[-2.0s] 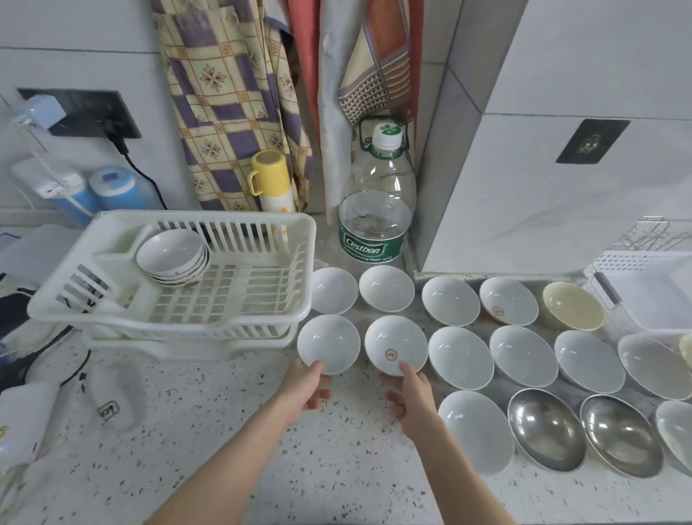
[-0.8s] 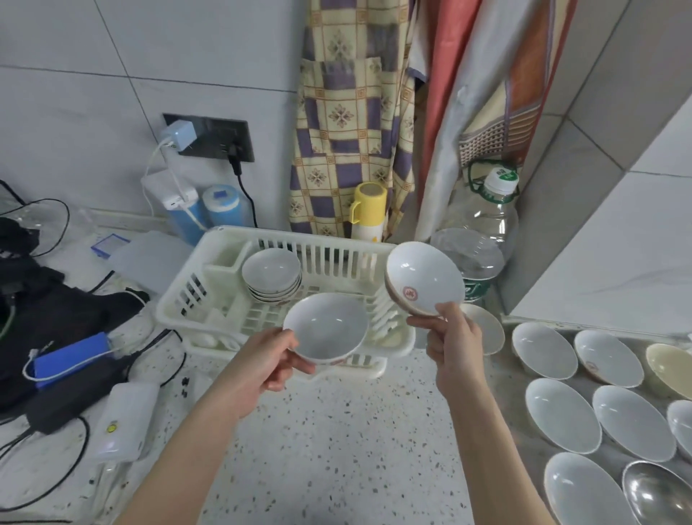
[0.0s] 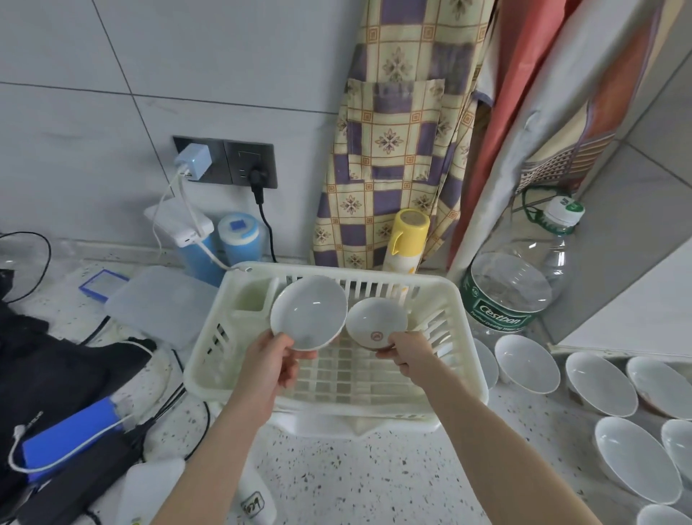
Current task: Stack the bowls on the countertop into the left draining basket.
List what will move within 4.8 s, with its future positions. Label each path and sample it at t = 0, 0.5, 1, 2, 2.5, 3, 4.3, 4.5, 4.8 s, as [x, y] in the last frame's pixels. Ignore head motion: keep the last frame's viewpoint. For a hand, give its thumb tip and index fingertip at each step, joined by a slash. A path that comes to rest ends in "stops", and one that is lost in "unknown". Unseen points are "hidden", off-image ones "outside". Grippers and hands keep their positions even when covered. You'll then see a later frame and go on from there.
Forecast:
small white bowl: [309, 313] [310, 316] [309, 315] [367, 320] [384, 311] [373, 320] [366, 320] stops
white bowl with red emblem: [376, 323] [376, 324] [372, 323] [364, 327] [359, 330] hidden hidden hidden hidden
left hand: [290, 345]/[300, 333] [292, 344]/[303, 332] [290, 342]/[301, 333] [343, 335]/[349, 329] [346, 347]/[348, 350] [356, 345]/[358, 344] [491, 403]/[499, 415] [530, 423]/[529, 427] [505, 390]/[491, 396]
right hand: [394, 345]/[387, 343] [388, 336]/[386, 344] [398, 343]/[390, 328] [399, 331]/[388, 321] [411, 323]/[399, 327] [400, 330]/[394, 317] [568, 364]/[558, 352] [600, 400]/[592, 398] [568, 410]/[566, 413]

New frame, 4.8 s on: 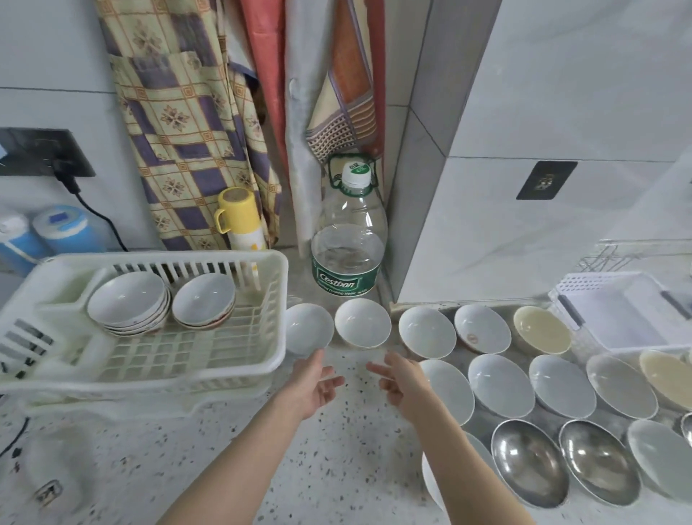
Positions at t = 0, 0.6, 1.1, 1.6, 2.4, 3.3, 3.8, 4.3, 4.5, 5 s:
small white bowl with red flowers: [307, 329] [307, 328] [321, 369] [202, 351] [76, 285] [105, 289] [169, 283] [196, 278] [195, 286] [197, 290]
small white bowl: [363, 323] [363, 322] [374, 311] [283, 263] [210, 288] [209, 295] [190, 298] [168, 301] hidden hidden
left hand: [326, 348]/[322, 356] [312, 353]/[303, 343] [304, 393]/[302, 371] [163, 377]/[182, 358] [58, 311]/[73, 301] [83, 314]/[98, 303] [143, 294]/[159, 290] [163, 305]/[164, 319] [172, 309]/[180, 318] [180, 310]/[184, 315]
right hand: [384, 358]/[382, 361] [374, 348]/[367, 347] [387, 341]/[376, 338] [309, 287]/[297, 287] [222, 292]/[231, 289] [218, 296]/[235, 292] [206, 290]/[203, 281] [225, 280]/[237, 273] [227, 283]/[239, 280] [230, 286]/[241, 279]

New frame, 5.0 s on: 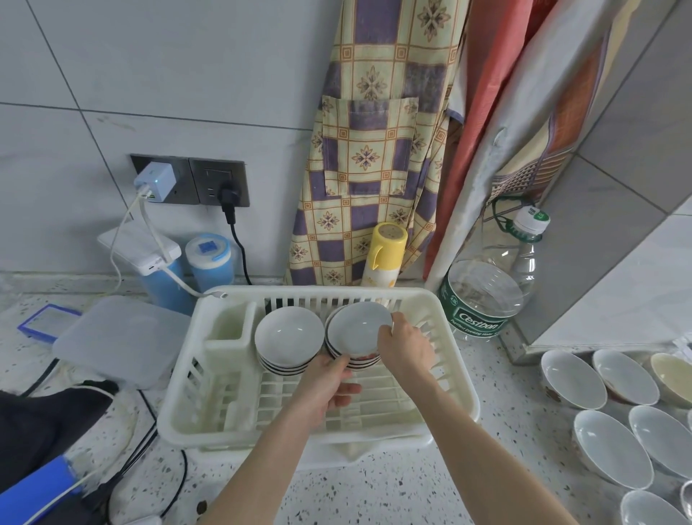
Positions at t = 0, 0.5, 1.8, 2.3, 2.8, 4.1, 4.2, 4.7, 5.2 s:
large white bowl: [651, 510] [651, 510] [651, 510] outside [545, 466] [247, 369] [234, 366] [251, 340] [275, 338]
large white floral bowl: [612, 448] [612, 448] [612, 448] [612, 448] [612, 448] [370, 375] [352, 387] [327, 398] [320, 399]
left hand: [350, 352]/[348, 357] [352, 355]/[351, 358] outside outside [544, 508]/[534, 487] [232, 423]/[243, 401] [219, 417]/[227, 391] [230, 381]/[236, 362] [249, 374]/[257, 358]
right hand: [393, 327]/[393, 319] [387, 329]/[389, 327] outside/[681, 458] [691, 462]/[676, 457] [624, 477]/[611, 497] [400, 395]/[402, 364] [382, 396]/[380, 373] [361, 391]/[354, 394] [356, 408]/[350, 416]

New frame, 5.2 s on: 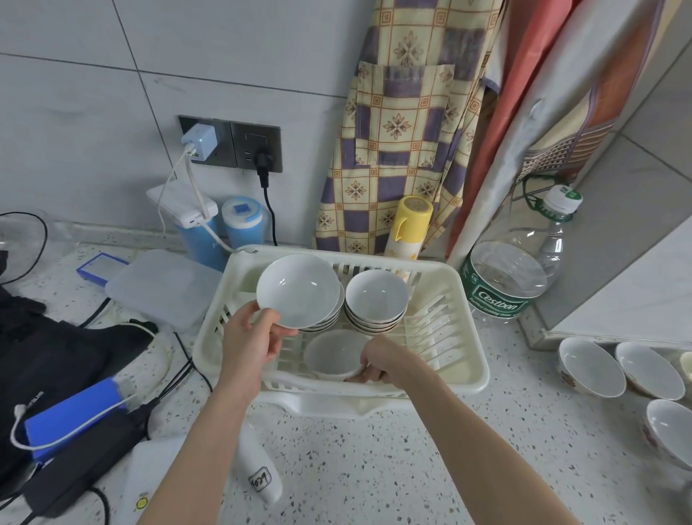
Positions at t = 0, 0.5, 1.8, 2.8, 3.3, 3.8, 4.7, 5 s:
large white bowl: [298, 291] [295, 292] [335, 339] [345, 351] stops
large white floral bowl: [336, 354] [340, 355] [347, 375] hidden hidden hidden hidden hidden
left hand: [274, 318]/[281, 306] [273, 321]/[280, 309] [304, 341]/[307, 343] [316, 359]/[312, 366] [313, 359]/[302, 356] [313, 356]/[304, 347] [320, 320]/[325, 312] [467, 346]/[476, 339]
right hand: [369, 366]/[363, 371] [374, 365]/[365, 362] [372, 334]/[366, 354] [379, 354]/[375, 355] [380, 353]/[382, 357] [373, 352]/[380, 353] [439, 346]/[428, 347] [579, 392]/[560, 389]

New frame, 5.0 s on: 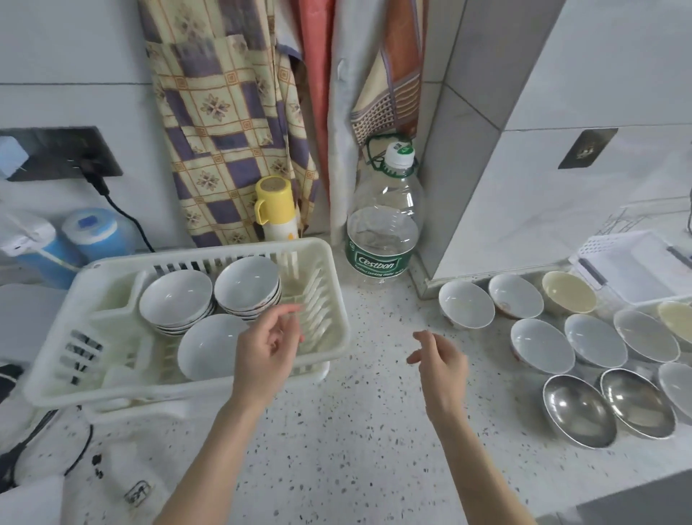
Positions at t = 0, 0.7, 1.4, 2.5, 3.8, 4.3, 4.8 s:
white floral bowl: [466, 304] [466, 304] [452, 315] [165, 307] [124, 306] [146, 310] [179, 335]
large white floral bowl: [542, 346] [542, 346] [525, 345] [297, 301] [210, 346] [215, 345] [210, 368]
left hand: [297, 317]/[304, 309] [454, 317]/[452, 324] [435, 339]/[439, 329] [157, 352]/[169, 343] [108, 339]/[115, 326] [121, 338]/[131, 326] [152, 348]/[164, 346]
right hand: [423, 333]/[410, 334] [516, 351]/[506, 358] [509, 361]/[502, 360] [320, 330]/[325, 300] [242, 339]/[236, 349] [248, 348]/[245, 350] [223, 327]/[221, 334]

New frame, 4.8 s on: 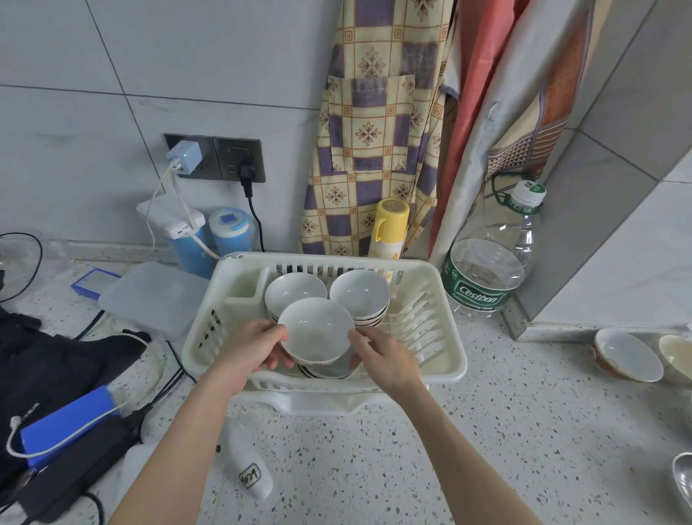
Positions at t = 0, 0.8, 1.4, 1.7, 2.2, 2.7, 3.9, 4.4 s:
white floral bowl: [316, 330] [330, 343] [329, 343] [329, 343] [327, 342] [329, 342] [475, 346] hidden
left hand: [284, 337]/[291, 338] [298, 348]/[296, 333] [298, 348]/[298, 340] [296, 349]/[297, 338] [294, 350]/[297, 340] [293, 340]/[293, 357] [626, 379]/[645, 386] [637, 381]/[611, 380]
right hand: [353, 330]/[345, 336] [363, 349]/[352, 353] [365, 350]/[359, 362] [362, 352]/[356, 362] [363, 356]/[352, 360] [365, 349]/[359, 370] outside outside

